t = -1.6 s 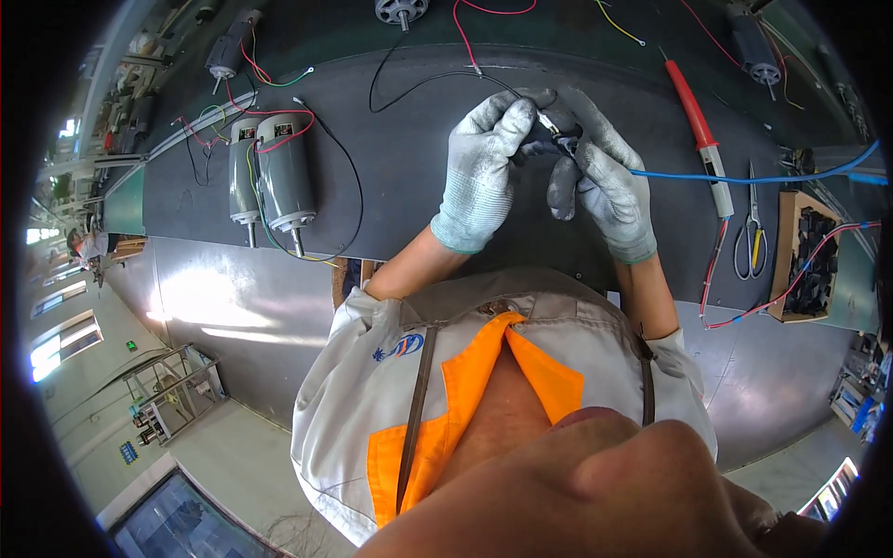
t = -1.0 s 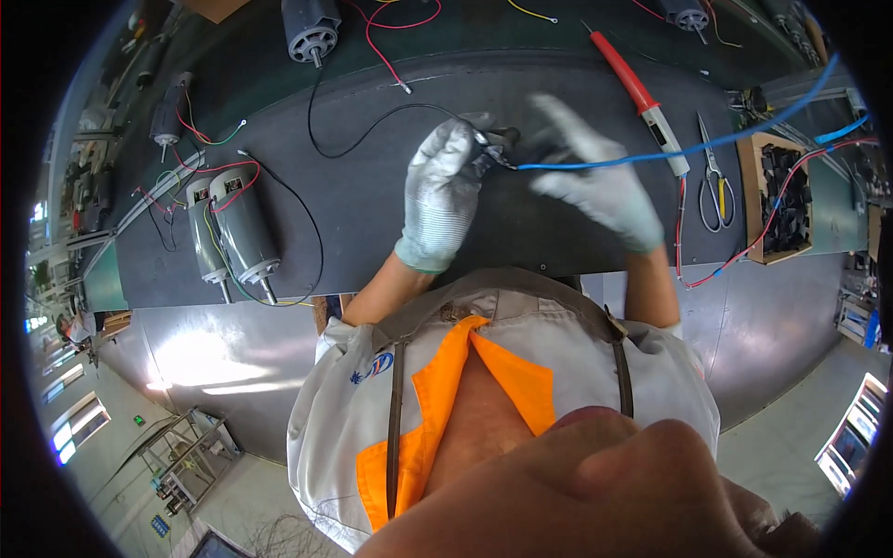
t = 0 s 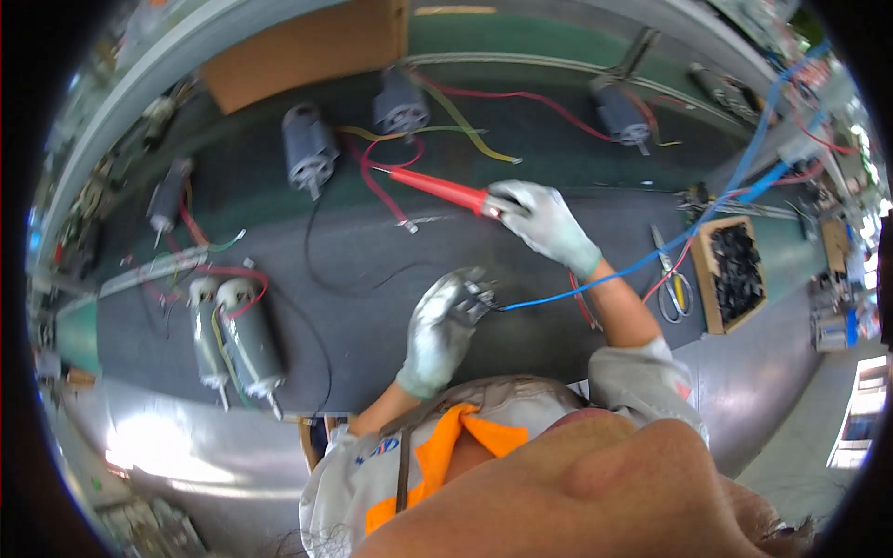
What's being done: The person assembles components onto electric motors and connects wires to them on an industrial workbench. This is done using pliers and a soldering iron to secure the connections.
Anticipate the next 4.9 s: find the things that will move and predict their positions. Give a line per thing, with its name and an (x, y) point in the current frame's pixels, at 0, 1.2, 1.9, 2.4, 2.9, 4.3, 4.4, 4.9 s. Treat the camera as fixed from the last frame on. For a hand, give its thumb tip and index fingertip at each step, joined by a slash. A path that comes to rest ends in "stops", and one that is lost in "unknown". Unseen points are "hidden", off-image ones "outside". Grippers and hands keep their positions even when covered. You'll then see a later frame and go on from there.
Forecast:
red and white test probe: (467, 198) (626, 225) stops
blue test lead with clip: (614, 276) (700, 227) stops
grey electric motor with wires: (400, 100) (410, 123) (477, 293) (502, 320) (490, 318) stops
black motor lead wire: (349, 292) (273, 224) stops
small black plastic cover: hidden hidden hidden hidden (694, 240) (499, 281) (499, 281) (492, 284)
left hand: (445, 287)/(468, 273) (346, 196)/(347, 171) (450, 208)/(463, 200) (503, 254)/(512, 249) (478, 262)/(488, 252) (482, 263)/(493, 253) (484, 270)/(489, 255) (485, 271)/(485, 255)
right hand: (505, 214)/(499, 192) (458, 108)/(458, 81) (621, 323)/(613, 304) (710, 273)/(713, 268) (701, 256)/(702, 241) (515, 277)/(506, 271) (511, 276)/(504, 261) (501, 284)/(481, 277)

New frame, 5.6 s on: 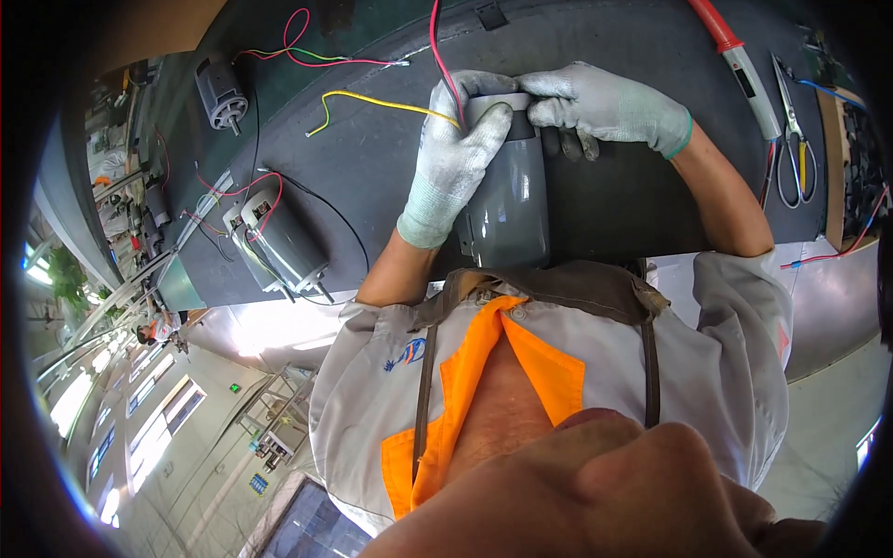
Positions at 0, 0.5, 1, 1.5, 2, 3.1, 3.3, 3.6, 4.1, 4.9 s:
grey electric motor with wires: (507, 183) (507, 183) (466, 189) (527, 155) (535, 161) (521, 169) (491, 161) (461, 150) outside (260, 28)
small black plastic cover: (491, 17) (491, 17) (494, 19) (612, 69) (499, 112) (474, 120) (422, 132) hidden hidden hidden
left hand: (504, 112)/(500, 88) (510, 135)/(497, 88) (426, 155)/(397, 116) (456, 101)/(473, 76) (465, 104)/(483, 77) (467, 126)/(458, 88) (471, 207)/(415, 158) (473, 216)/(402, 185) outside (350, 263)/(341, 227)
right hand: (523, 115)/(512, 107) (523, 139)/(522, 81) (500, 9)/outside (616, 58)/(601, 36) (510, 109)/(498, 92) (475, 109)/(478, 81) (471, 102)/(474, 66) (476, 184)/(466, 110) (353, 36)/(375, 33) (803, 111)/(813, 90)

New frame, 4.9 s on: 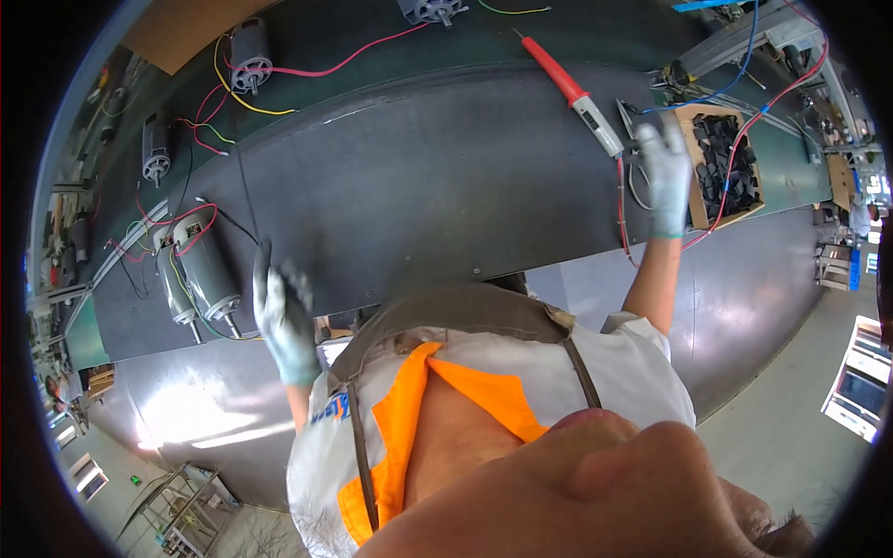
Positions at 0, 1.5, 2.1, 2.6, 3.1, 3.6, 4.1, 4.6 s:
red and white test probe: (575, 95) (575, 95) (575, 95) (554, 70) (322, 86) (325, 102) (604, 102) (604, 102)
blue test lead with clip: (705, 96) (522, 101) (574, 116) (493, 100) (557, 135) (535, 133) (569, 146) (659, 63)
black motor lead wire: (247, 188) (250, 146) (245, 143) (267, 129) (289, 136) (312, 127) (336, 119) hidden
left hand: (270, 272)/(265, 246) (315, 144)/(337, 131) (328, 153)/(348, 139) (303, 162)/(327, 143) (334, 176)/(361, 154) (325, 179)/(347, 157) (357, 150)/(384, 152) (123, 329)/(120, 297)
right hand: (643, 126)/(654, 112) (370, 169)/(348, 119) (378, 167)/(358, 117) (550, 112)/(558, 72) (350, 87)/(342, 64) (341, 101)/(339, 83) (445, 207)/(418, 168) (382, 55)/(399, 9)

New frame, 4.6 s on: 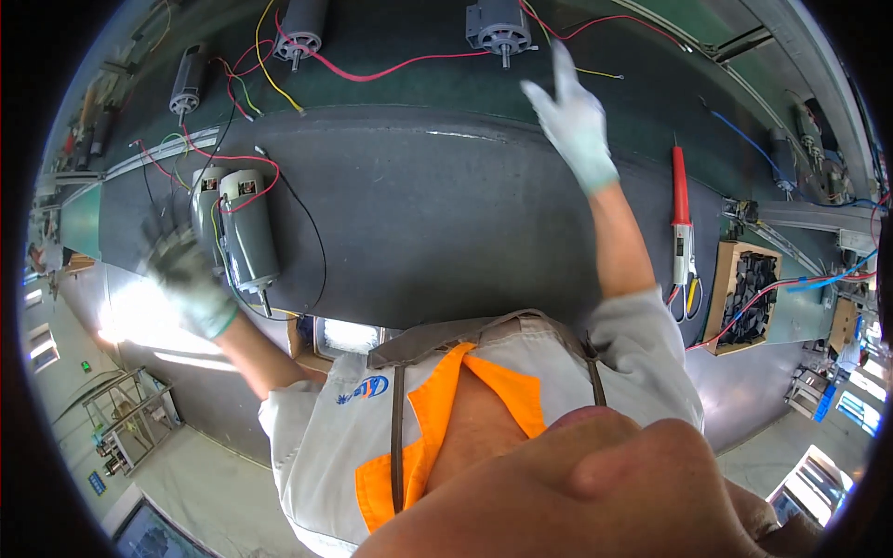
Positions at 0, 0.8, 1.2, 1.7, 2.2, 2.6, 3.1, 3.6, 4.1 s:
grey electric motor with wires: (500, 24) (593, 212) (513, 218) (516, 263) (518, 260) (524, 260) (519, 263) (524, 260) (530, 262)
small black plastic cover: hidden hidden hidden hidden (657, 246) (576, 209) (538, 216) stops
left hand: (139, 259)/(142, 217) (343, 149)/(323, 150) (535, 143)/(539, 139) (494, 156)/(529, 179) (491, 162)/(524, 179) (514, 182)/(529, 180) (528, 205)/(537, 190) (522, 193)/(536, 187) (539, 218)/(549, 207)
right hand: (526, 88)/(559, 47) (590, 281)/(618, 234) (579, 308)/(580, 281) (734, 268)/(740, 262) (662, 251)/(662, 238) (583, 220)/(593, 209) (552, 213)/(550, 198) (559, 229)/(552, 217) (554, 227)/(536, 198)

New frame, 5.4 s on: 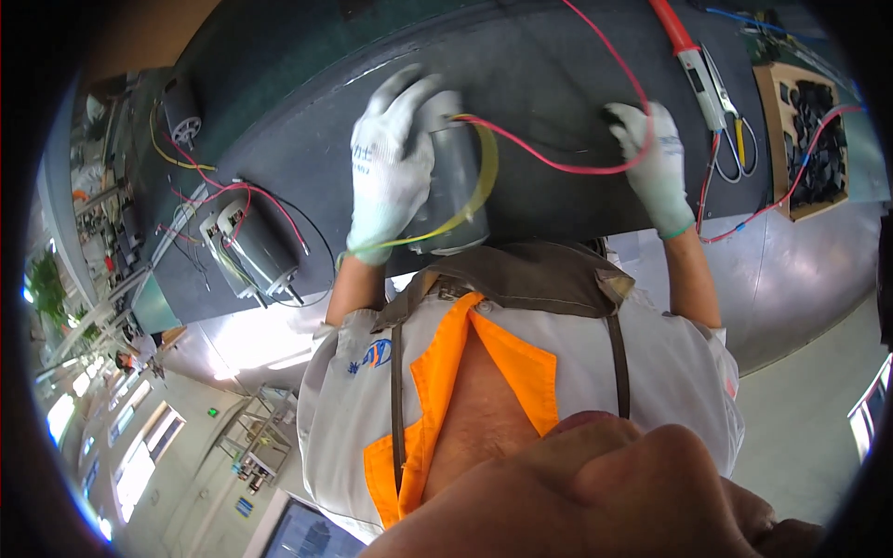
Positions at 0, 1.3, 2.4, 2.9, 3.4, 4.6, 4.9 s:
blue test lead with clip: (754, 22) (754, 22) (754, 22) (754, 22) (754, 22) (624, 172) (619, 86)
grey electric motor with wires: (449, 174) (417, 190) (437, 181) (423, 165) (297, 0) hidden hidden
small black plastic cover: (614, 119) (443, 133) (448, 128) (414, 112) outside hidden hidden
left hand: (422, 132)/(435, 83) (438, 116)/(452, 86) (464, 133)/(457, 96) (475, 208)/(404, 147) (293, 32)/(285, 31) (352, 170)/(379, 154) (371, 115)/(396, 98)
right hand: (618, 128)/(613, 107) (481, 126)/(466, 72) (468, 137)/(473, 96) (462, 138)/(482, 102) outside (470, 177)/(462, 164) (469, 135)/(461, 116)

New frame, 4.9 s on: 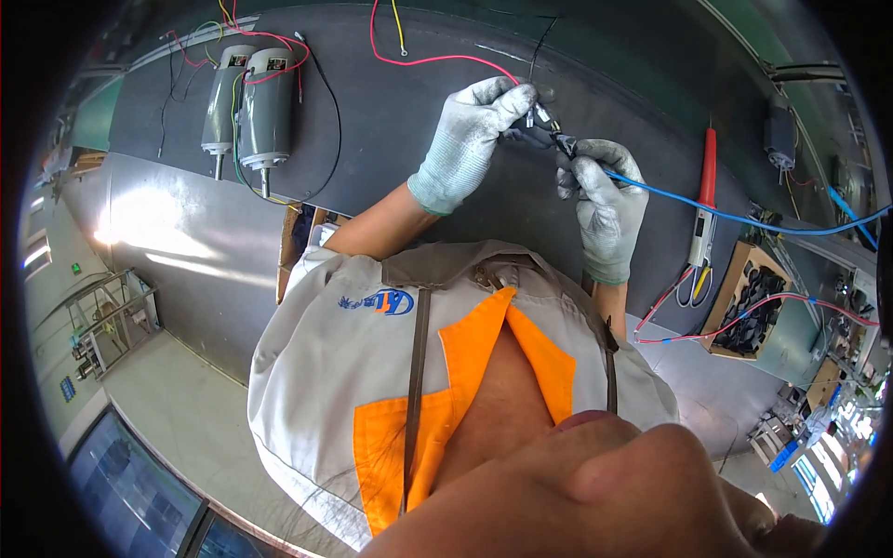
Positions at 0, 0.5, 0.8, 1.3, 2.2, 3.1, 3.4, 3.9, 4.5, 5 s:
red and white test probe: (706, 199) (706, 199) (706, 199) (679, 155) (646, 108) (700, 215) stops
blue test lead with clip: (712, 209) (723, 218) (692, 216) (676, 241) (668, 207) (766, 226) stops
grey electric motor with wires: (780, 133) (780, 133) (780, 133) (780, 133) (780, 133) (780, 133) (768, 98) (616, 145) (534, 179) (549, 172)
left hand: (526, 91)/(542, 95) (538, 115)/(553, 124) (534, 108)/(556, 119) (516, 123)/(536, 120) (479, 115)/(506, 117) (367, 38)/outside (535, 106)/(558, 73) (593, 101)/(598, 41) (496, 59)/(533, 79) (539, 100)/(556, 103)
right hand: (577, 163)/(580, 147) (572, 159)/(573, 145) (573, 165)/(574, 145) (682, 178)/(696, 162) (660, 142)/(672, 122) (736, 118)/(763, 114) (746, 126)/(775, 125) (533, 192)/(586, 151) (737, 264)/(744, 258) (628, 190)/(616, 179)

